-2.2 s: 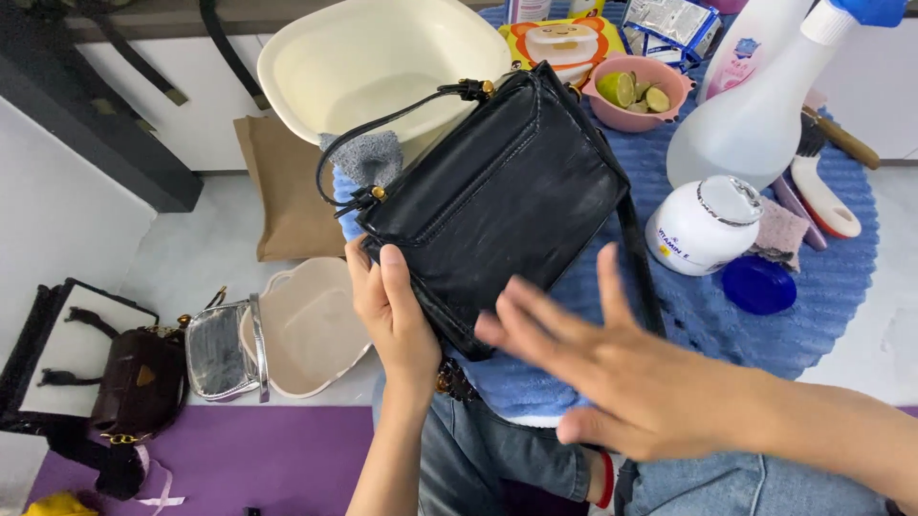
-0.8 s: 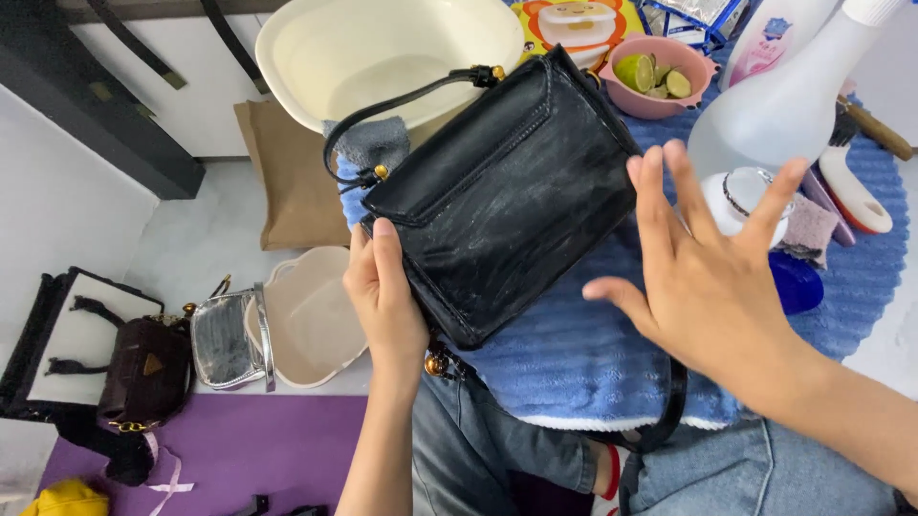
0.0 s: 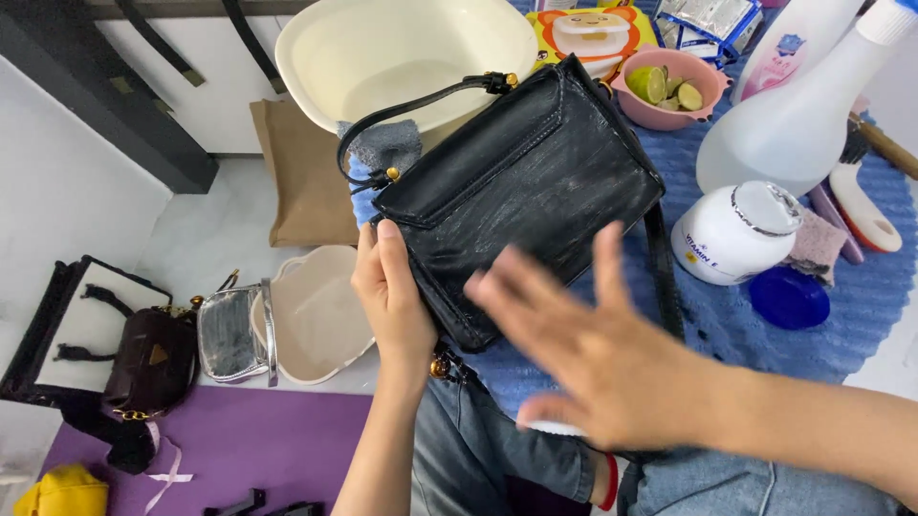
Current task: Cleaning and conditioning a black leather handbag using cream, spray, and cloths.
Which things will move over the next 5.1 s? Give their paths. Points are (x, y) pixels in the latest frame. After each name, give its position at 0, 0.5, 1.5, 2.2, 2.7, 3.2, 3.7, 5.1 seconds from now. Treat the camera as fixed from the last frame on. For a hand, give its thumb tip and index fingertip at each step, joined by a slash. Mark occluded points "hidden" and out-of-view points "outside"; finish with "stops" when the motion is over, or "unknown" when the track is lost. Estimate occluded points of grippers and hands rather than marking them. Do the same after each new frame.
left hand: (389, 232)/(418, 263) (391, 236)/(425, 258) (388, 241)/(421, 230) (390, 238)/(425, 255) (389, 239)/(426, 233) (391, 240)/(424, 249) (389, 241)/(424, 264) (430, 269)/(438, 270)
right hand: (526, 410)/(490, 289) (518, 342)/(499, 232) (522, 379)/(485, 265) (517, 343)/(524, 212) (506, 385)/(486, 258) (507, 434)/(479, 290) (494, 308)/(523, 173) (743, 200)/(822, 109)

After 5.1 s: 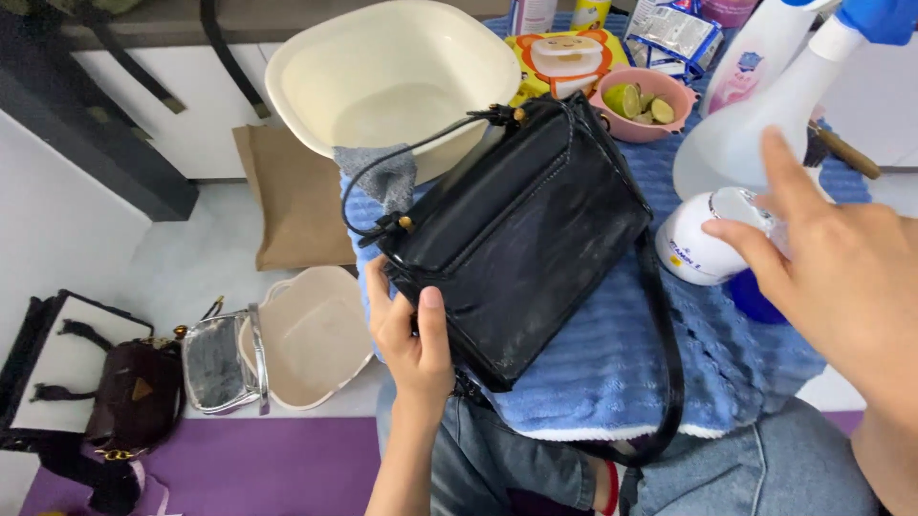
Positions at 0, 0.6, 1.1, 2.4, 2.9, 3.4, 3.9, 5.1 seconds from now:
black leather handbag: (519, 239) (527, 247) (514, 246) (517, 240) (524, 236) (531, 236) (526, 243) (542, 226)
white vitamin E cream jar: (706, 239) (706, 239) (706, 239) (706, 239) (706, 239) (706, 239) (706, 239) (768, 212)
blue jar lid: (753, 298) (753, 298) (753, 298) (753, 298) (753, 298) (753, 298) (753, 298) (821, 278)
left hand: (436, 295)/(442, 295) (436, 298)/(441, 323) (440, 296)/(450, 304) (455, 301)/(449, 303) (456, 300)/(448, 314) (457, 301)/(453, 306) (443, 308)/(453, 295) (784, 268)/(736, 170)
right hand: (726, 217)/(790, 133) (731, 243)/(729, 185) (506, 306)/(529, 186) (503, 278)/(547, 148) (467, 364)/(439, 232) (473, 352)/(442, 243) (549, 301)/(569, 192) (806, 307)/(819, 269)

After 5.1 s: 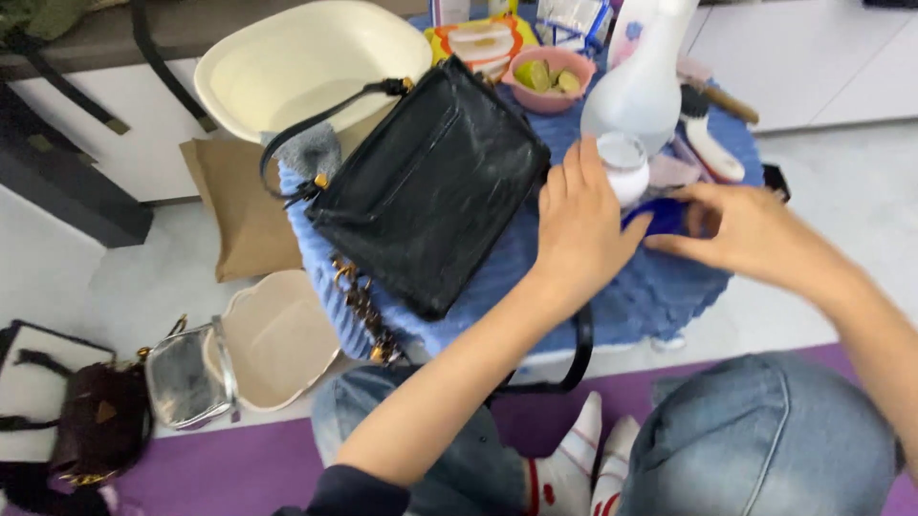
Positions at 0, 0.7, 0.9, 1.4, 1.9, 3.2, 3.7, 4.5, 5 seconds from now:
white vitamin E cream jar: (621, 172) (618, 200) (629, 181) (649, 198) (629, 189) (477, 103) (480, 95) stops
blue jar lid: (663, 219) (634, 172) (663, 146) (663, 152) (650, 142) (469, 89) (469, 81) stops
pink and grey cloth: (671, 173) (671, 173) (671, 173) (671, 173) (671, 173) (671, 173) (671, 173) (642, 191) (667, 164)
left hand: (642, 218)/(588, 138) (631, 240)/(588, 157) (644, 223)/(608, 144) (666, 218)/(640, 177) (667, 224)/(608, 147) (289, 336)/(269, 314) (357, 388)/(367, 372) (294, 363)/(286, 341) (266, 372)/(256, 345)
right hand: (662, 248)/(671, 217) (661, 204)/(624, 159) (710, 182)/(650, 130) (655, 154)/(652, 150) (638, 143)/(645, 149) (471, 100)/(472, 74) (544, 3)/(562, 10) (637, 228)/(637, 181) (710, 154)/(712, 144)

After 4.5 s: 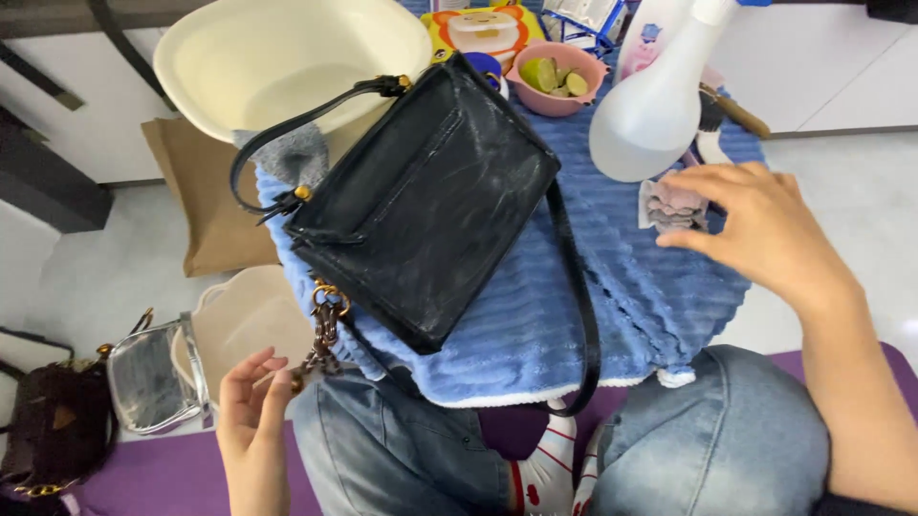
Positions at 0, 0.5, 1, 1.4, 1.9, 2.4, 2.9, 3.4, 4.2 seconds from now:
pink and grey cloth: (678, 204) (713, 178) (608, 227) stops
white wipe: (647, 206) (647, 206) (673, 208) (723, 179) (524, 257) (545, 246) (545, 233) (501, 303) (558, 337)
left hand: (282, 380)/(273, 354) (250, 387)/(239, 356) (228, 395)/(216, 364) (194, 421)/(180, 400) (496, 256)/(506, 188) (545, 318)/(537, 214) (534, 362)/(528, 241) (458, 272)/(505, 255) (519, 309)/(558, 272)
right hand: (665, 242)/(667, 188) (760, 166)/(764, 155) (706, 227)/(692, 206) (757, 175)/(745, 141) (539, 217)/(535, 214) (573, 241)/(555, 177) (585, 134)/(566, 117) (573, 355)/(543, 319) unknown

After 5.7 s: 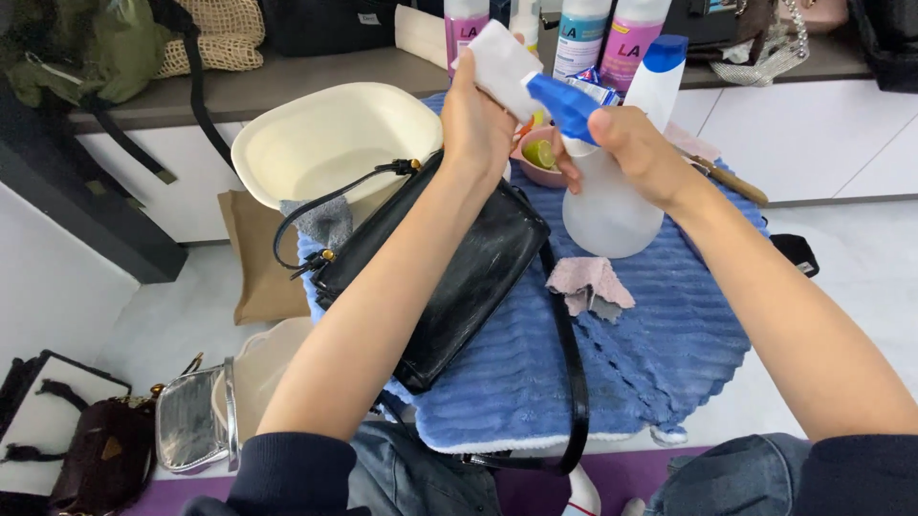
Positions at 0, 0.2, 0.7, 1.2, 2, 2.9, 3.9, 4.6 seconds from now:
white wipe: (502, 69) (490, 69) (495, 74) (495, 80) (491, 90) (485, 89) stops
translucent spray bottle with blue trigger: (610, 198) (606, 197) (600, 195) (607, 202) (595, 205) stops
left hand: (463, 60)/(495, 44) (448, 60)/(479, 46) (451, 65)/(479, 53) (455, 71)/(472, 59) (446, 81)/(468, 63) (442, 81)/(458, 67) (426, 79)/(453, 58) (429, 81)/(460, 61)
right hand: (591, 120)/(557, 159) (580, 124)/(545, 154) (589, 130)/(533, 139) (572, 133)/(561, 117) (541, 137)/(549, 149) (546, 149)/(556, 161) (546, 146)/(549, 136) (539, 143)/(544, 135)

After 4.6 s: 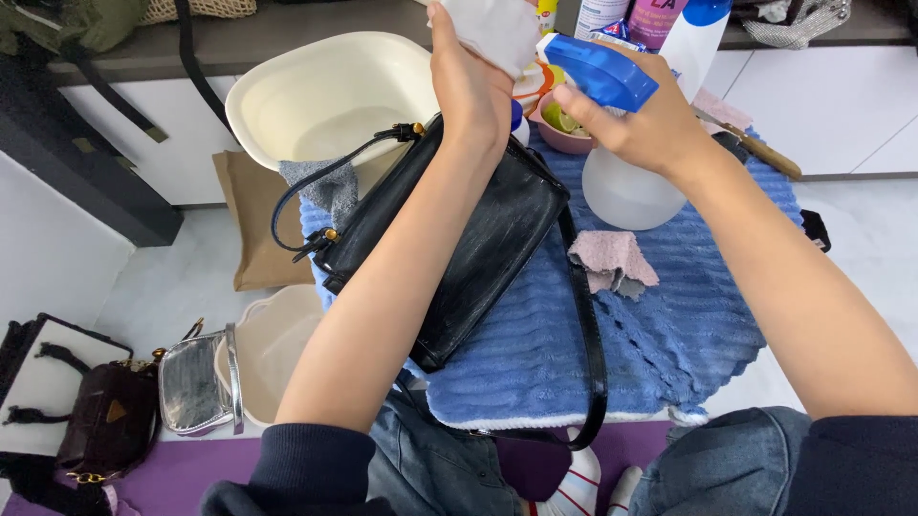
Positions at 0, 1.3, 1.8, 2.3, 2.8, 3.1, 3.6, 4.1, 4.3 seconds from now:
white wipe: (492, 32) (503, 25) (501, 25) (499, 23) (537, 34) (563, 49) (556, 58) (558, 225) (515, 248)
translucent spray bottle with blue trigger: (634, 172) (659, 140) (648, 148) stops
left hand: (434, 18)/outside (514, 13)/outside (519, 28)/outside (516, 23)/outside (522, 36)/(528, 4) (558, 52)/outside (539, 40)/(565, 11) (536, 195)/(585, 178) (492, 243)/(480, 168)
right hand: (560, 93)/(565, 84) (707, 29)/outside (755, 70)/outside (765, 75)/outside (647, 17)/(649, 16) (593, 42)/(587, 39) unknown

